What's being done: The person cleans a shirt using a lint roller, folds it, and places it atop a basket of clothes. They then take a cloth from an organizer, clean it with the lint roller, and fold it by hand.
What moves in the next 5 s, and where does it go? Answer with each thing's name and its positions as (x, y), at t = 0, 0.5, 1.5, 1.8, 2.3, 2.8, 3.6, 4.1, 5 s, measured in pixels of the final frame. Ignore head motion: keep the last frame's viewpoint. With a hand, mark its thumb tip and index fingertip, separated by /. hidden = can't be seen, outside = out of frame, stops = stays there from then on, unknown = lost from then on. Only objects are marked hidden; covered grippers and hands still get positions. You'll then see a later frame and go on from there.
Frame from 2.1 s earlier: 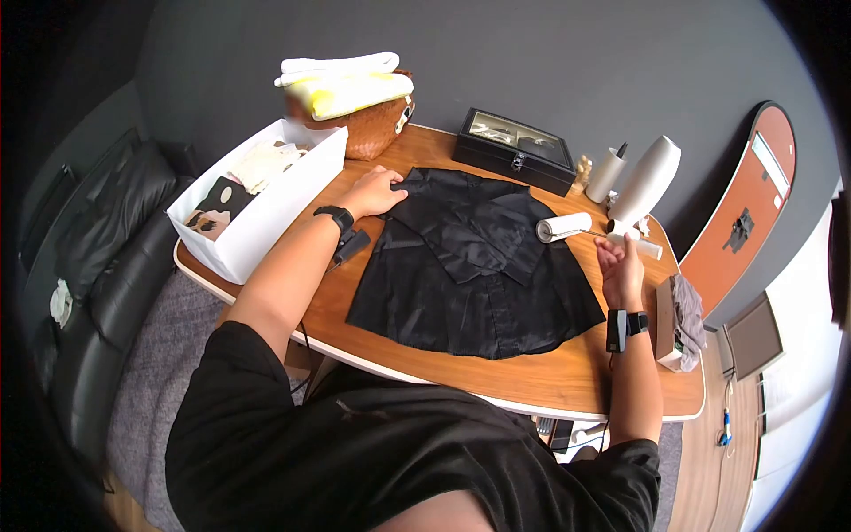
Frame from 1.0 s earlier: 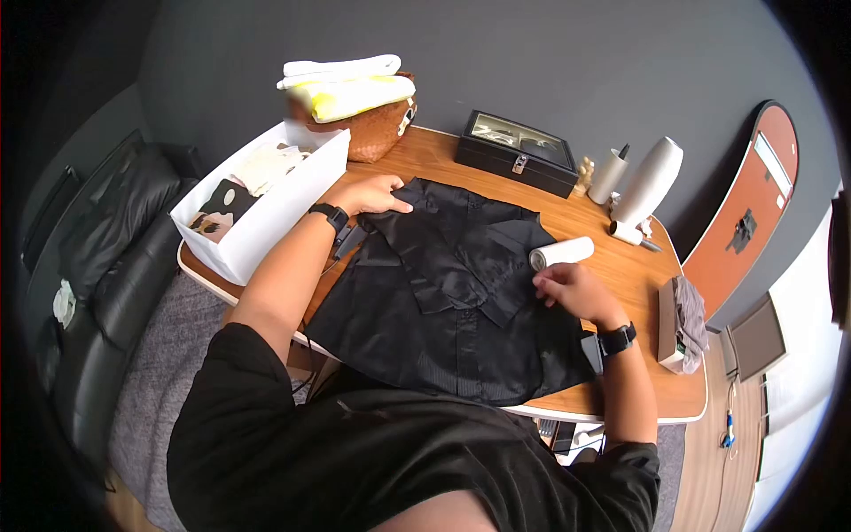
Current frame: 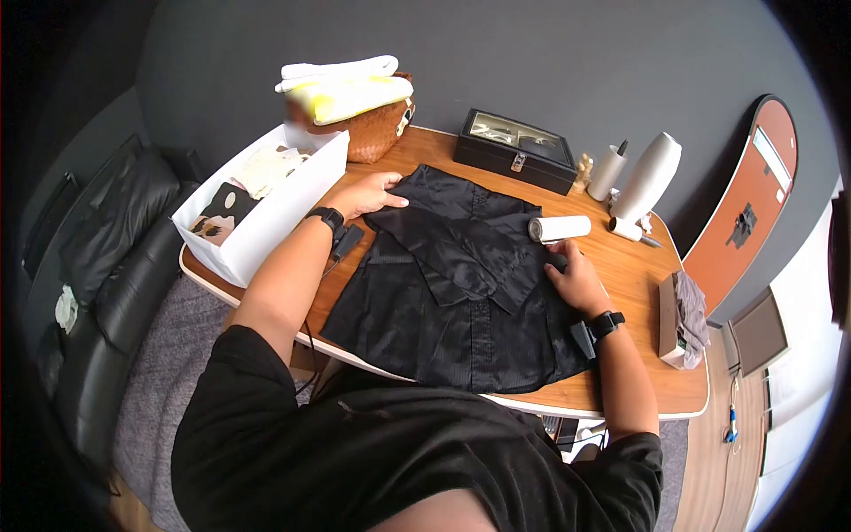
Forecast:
black button-up shirt: (463, 279) (461, 281) (455, 293) (450, 298) (464, 277) (467, 283) (436, 319) (433, 315) (450, 300)
left hand: (407, 205)/(411, 188) (399, 205)/(413, 192) (407, 191)/(402, 177) (379, 194)/(378, 190) (411, 145)/(420, 136) (356, 204)/(377, 205) (316, 272)/(341, 280) (311, 265)/(336, 271) (399, 303)/(407, 251)
right hand: (551, 267)/(554, 250) (547, 268)/(530, 247) (539, 256)/(555, 219) (538, 254)/(569, 207) (585, 234)/(586, 220) (585, 289)/(590, 276) (541, 356)/(536, 351) (525, 302)/(532, 293) (487, 320)/(497, 266)

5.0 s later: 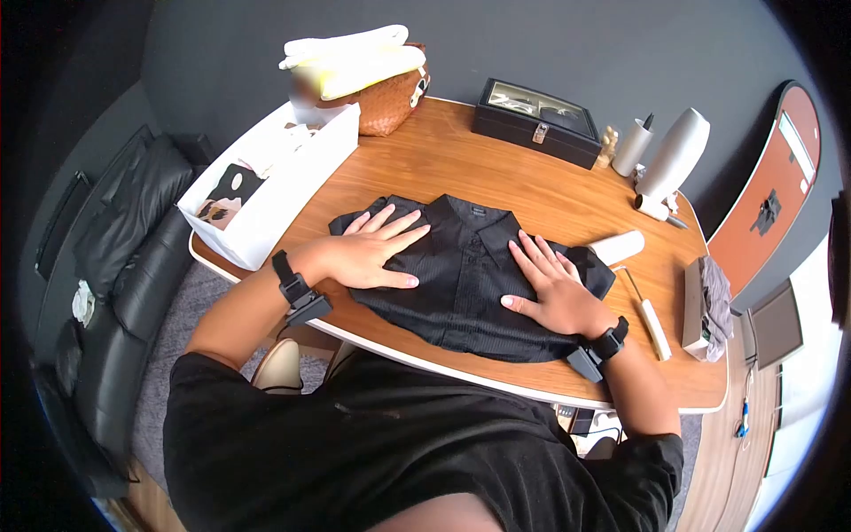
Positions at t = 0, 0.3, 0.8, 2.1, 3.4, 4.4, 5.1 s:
black button-up shirt: (468, 279) (479, 245) (484, 240) hidden (475, 240) hidden (503, 252)
white lint roller: (616, 250) (616, 250) (617, 244) (512, 265) (503, 259) (484, 246) (480, 241)
left hand: (413, 284)/(422, 227) (434, 239)/(432, 190) (466, 258)/(457, 206) unknown
right hand: (507, 302)/(518, 243) (534, 263)/(542, 221) (623, 292)/(639, 279) (568, 297)/(562, 267) (607, 244)/(598, 245) (592, 238)/(575, 235) (595, 234)/(571, 232)

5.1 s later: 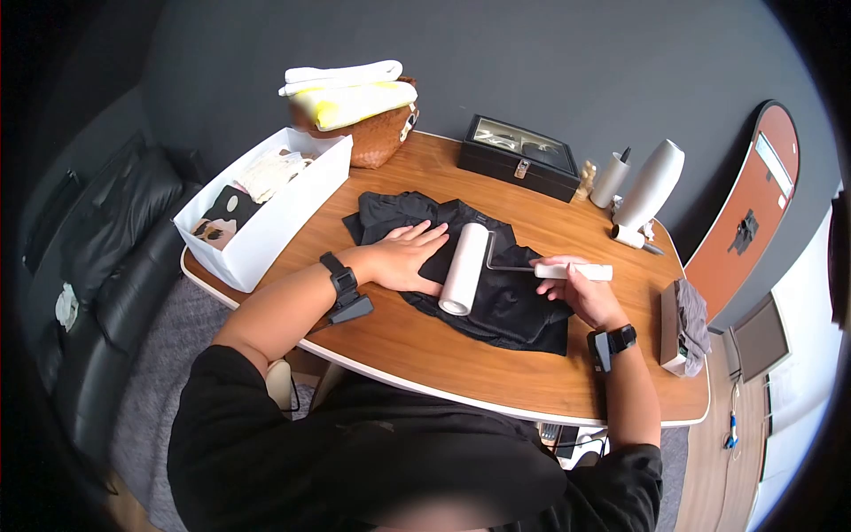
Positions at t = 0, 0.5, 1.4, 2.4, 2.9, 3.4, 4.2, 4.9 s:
black button-up shirt: (485, 282) (470, 274) hidden (472, 291) (464, 295) (486, 282) (501, 262) (499, 266)
white lint roller: (468, 269) (557, 287) (558, 288) (458, 238) (450, 237) (431, 234) (448, 282) (455, 219)
right hand: (571, 263)/(549, 261) (634, 251)/(631, 254) (631, 249)/(628, 253) (531, 293)/(517, 271) (510, 346)/(496, 299) (584, 317)/(560, 299) (527, 317)/(519, 299) (527, 314)/(520, 294)

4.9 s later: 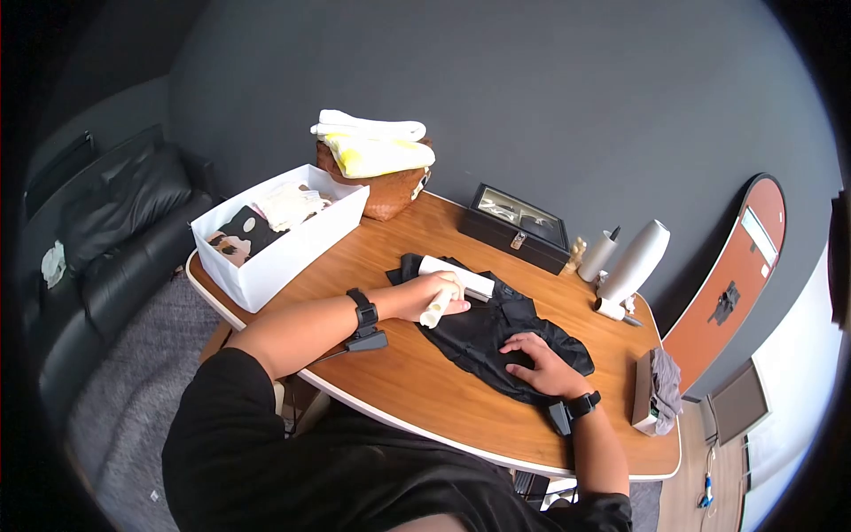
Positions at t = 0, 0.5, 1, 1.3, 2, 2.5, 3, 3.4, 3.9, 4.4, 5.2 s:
black button-up shirt: (489, 326) (494, 329) (490, 329) (495, 329) (503, 322) (501, 307) (499, 305) (491, 299) (483, 297) (470, 309) (479, 326)
white lint roller: (456, 279) (453, 301) (455, 286) (461, 301) (471, 299) (477, 291) (481, 295) (547, 329) (511, 314) (534, 341) (517, 308)
left hand: (464, 314)/(452, 307) (472, 341)/(466, 337) (459, 335)/(458, 320) (460, 352)/(474, 330) (462, 344)/(472, 299) (457, 317)/(453, 295) (450, 326)/(443, 292) (450, 322)/(440, 294) (455, 345)/(465, 326) (441, 325)/(440, 295) (419, 378)/(460, 331)
right hand: (510, 371)/(505, 353) (511, 370)/(506, 353) (511, 371)/(506, 352) (509, 373)/(506, 342) (501, 380)/(498, 353) (572, 316)/(562, 307) (579, 312)/(565, 310) (632, 316)/(620, 319) (593, 315)/(583, 315) (626, 306)/(616, 309) (620, 303)/(606, 307)

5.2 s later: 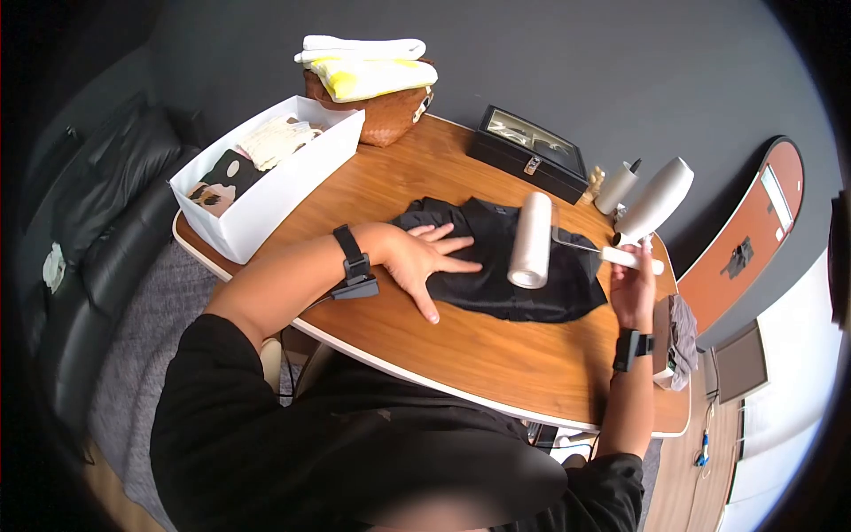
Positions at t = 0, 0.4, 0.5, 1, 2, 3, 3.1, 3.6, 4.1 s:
black button-up shirt: (495, 261) (497, 295) (505, 293) (506, 302) (498, 288) (473, 267) (470, 258) (513, 268) (509, 265)
white lint roller: (535, 241) (530, 265) (552, 271) (547, 261) (514, 266) (588, 260) (595, 258) (607, 255) (621, 245)
left hand: (429, 322)/(473, 265) (447, 293)/(461, 258) (450, 287)/(460, 249) (447, 292)/(454, 234) (446, 259)/(418, 214) (403, 184)/(409, 163) (403, 170)/(411, 150) (555, 215)/(560, 191) (484, 246)/(487, 190)
right hand: (647, 244)/(632, 247) (620, 250)/(608, 256) (635, 255)/(627, 260) (620, 251)/(606, 254) (628, 251)/(614, 264) (650, 259)/(638, 267) (654, 261)/(640, 268) (645, 265)/(630, 273) (636, 265)/(624, 277)

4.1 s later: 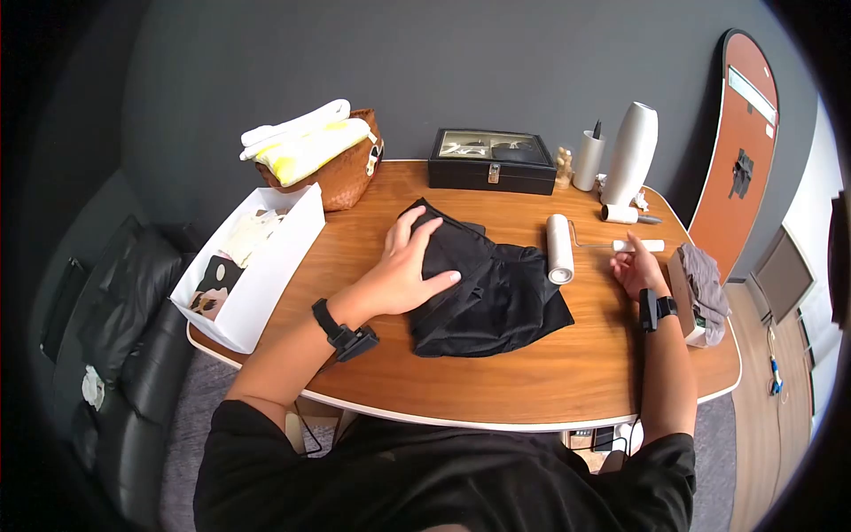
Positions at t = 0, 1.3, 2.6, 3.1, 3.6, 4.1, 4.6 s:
black button-up shirt: (481, 286) (449, 284) (442, 305) (464, 295) (470, 294) (454, 267) (502, 182)
left hand: (450, 276)/(436, 222) (356, 210)/(383, 205) (401, 300)/(396, 275) (445, 337)/(439, 295) (455, 341)/(452, 284) (486, 350)/(468, 268) (445, 185)/(460, 187)
right hand: (629, 232)/(621, 249) (519, 304)/(515, 289) (533, 290)/(555, 249) (561, 264)/(572, 240) (556, 269)/(568, 237) (543, 235)/(544, 209) (566, 63)/(551, 39)

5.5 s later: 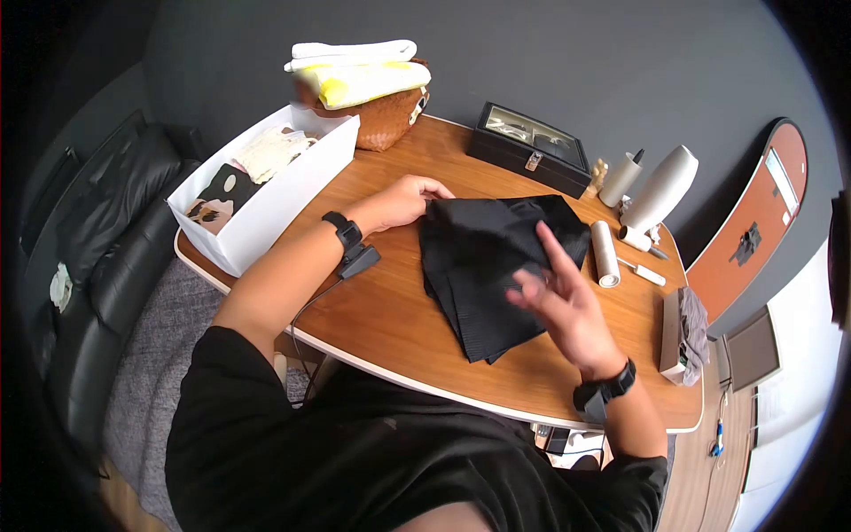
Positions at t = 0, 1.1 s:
black button-up shirt: (495, 266) (520, 284)
left hand: (438, 213)/(455, 204) (462, 312)/(486, 281)
right hand: (528, 291)/(541, 232) (562, 328)/(567, 298)

